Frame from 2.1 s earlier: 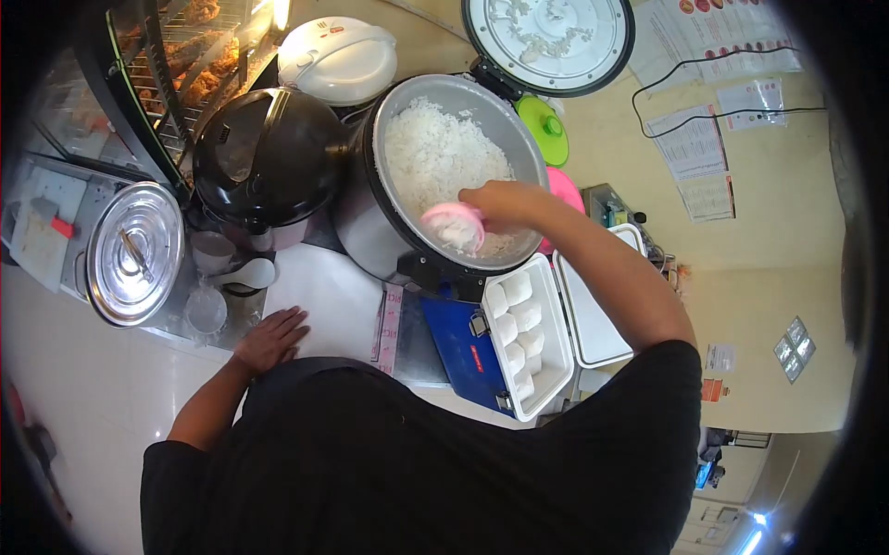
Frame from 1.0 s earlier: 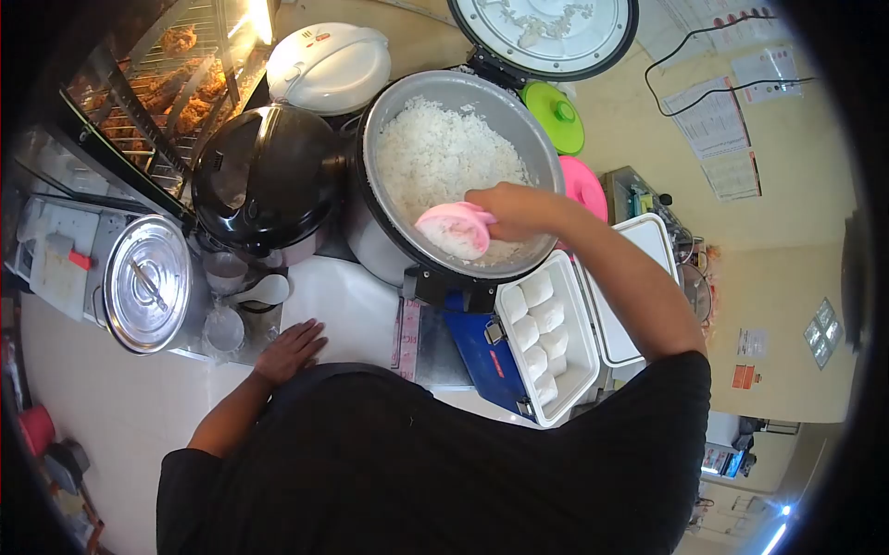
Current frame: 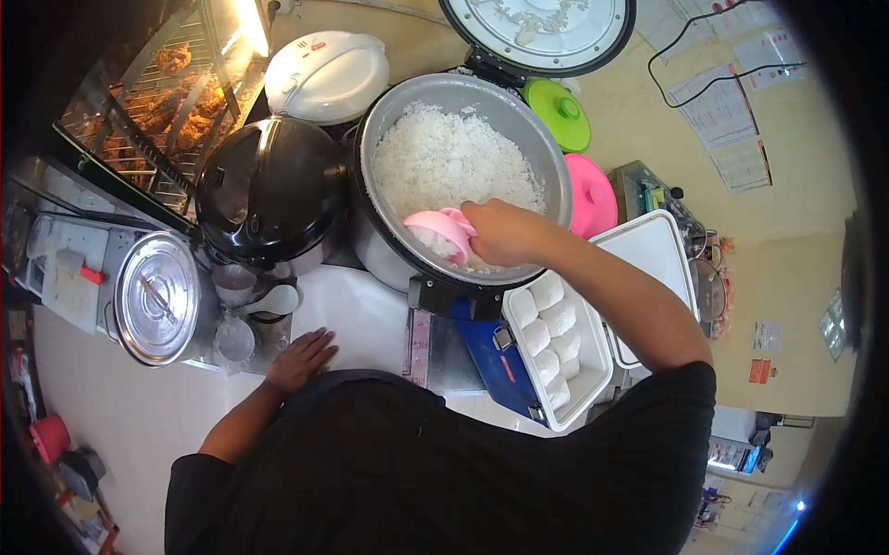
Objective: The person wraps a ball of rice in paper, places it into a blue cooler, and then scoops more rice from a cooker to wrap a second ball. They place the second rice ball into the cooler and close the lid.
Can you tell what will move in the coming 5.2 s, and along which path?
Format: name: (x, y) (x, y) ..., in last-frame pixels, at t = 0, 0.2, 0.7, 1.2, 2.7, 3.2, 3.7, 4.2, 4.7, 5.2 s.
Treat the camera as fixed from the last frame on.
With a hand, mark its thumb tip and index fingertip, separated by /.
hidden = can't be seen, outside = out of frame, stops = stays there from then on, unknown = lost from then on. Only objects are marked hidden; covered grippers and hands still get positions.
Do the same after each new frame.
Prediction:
pink plastic rice scoop: (440, 233) (461, 233) (435, 296) (336, 338) (436, 338) stops
ball of white rice: (436, 244) (454, 236) (429, 279) hidden (340, 341) hidden hidden hidden hidden hidden
white wrapping paper sheet: (353, 321) (353, 321) (353, 321) (353, 321) (351, 337) (351, 350) (351, 347) (349, 336) (348, 351) (345, 362)
left hand: (324, 368)/(335, 348) (325, 367)/(336, 347) (325, 370)/(331, 346) (323, 368)/(309, 326) (308, 374)/(313, 364) (301, 359)/(296, 366) (304, 350)/(299, 353) (322, 323)/(333, 305) (303, 360)/(306, 355) (336, 360)/(342, 331)
right hand: (473, 239)/(471, 223) (503, 237)/(490, 229) (450, 339)/(429, 321) (362, 362)/(355, 327) (398, 384)/(395, 379) (399, 380)/(401, 383) (393, 370)/(403, 376) (384, 333)/(390, 312) (390, 377)/(395, 371) (398, 390)/(396, 383)

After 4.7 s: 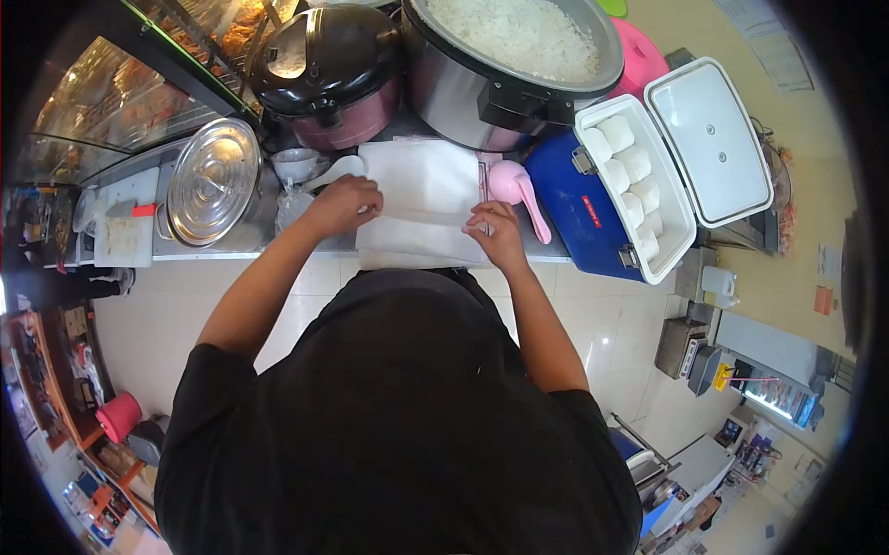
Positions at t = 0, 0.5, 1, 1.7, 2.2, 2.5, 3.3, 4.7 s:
ball of white rice: hidden hidden hidden (413, 237) (413, 223) (412, 225) (412, 227) (668, 227)
white wrapping paper sheet: (420, 215) (420, 231) (436, 239) (413, 239) (413, 224) (412, 224) (412, 227) (667, 227)
left hand: (371, 215)/(374, 208) (408, 208)/(412, 178) (412, 254)/(421, 213) (387, 248)/(386, 240) (396, 210)/(396, 200) (393, 215)/(393, 213) (396, 228)/(403, 206) (490, 240)/(504, 216)
right hand: (467, 230)/(472, 222) (477, 249)/(474, 238) (487, 247)/(487, 237) (439, 251)/(441, 241) (435, 226)/(438, 208) (435, 229)/(436, 220) (442, 247)/(434, 228) (659, 227)/(656, 207)

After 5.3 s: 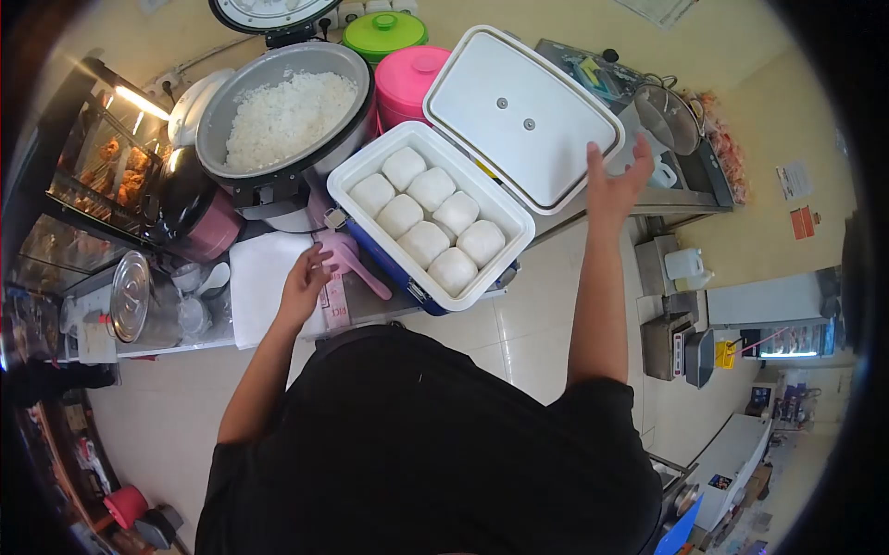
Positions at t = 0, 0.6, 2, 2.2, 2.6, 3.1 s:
blue cooler lid with white underside: (522, 118) (436, 200) (431, 209) stops
left hand: (328, 268)/(327, 252) (322, 213)/(331, 217) (400, 281)/(406, 290) (410, 287)/(404, 289) (416, 299)/(397, 292) (277, 311)/(262, 303)
right hand: (597, 144)/(629, 135) (489, 285)/(481, 253) (468, 294)/(471, 266) (468, 294)/(470, 267) (468, 295)/(470, 270) (416, 333)/(405, 312)

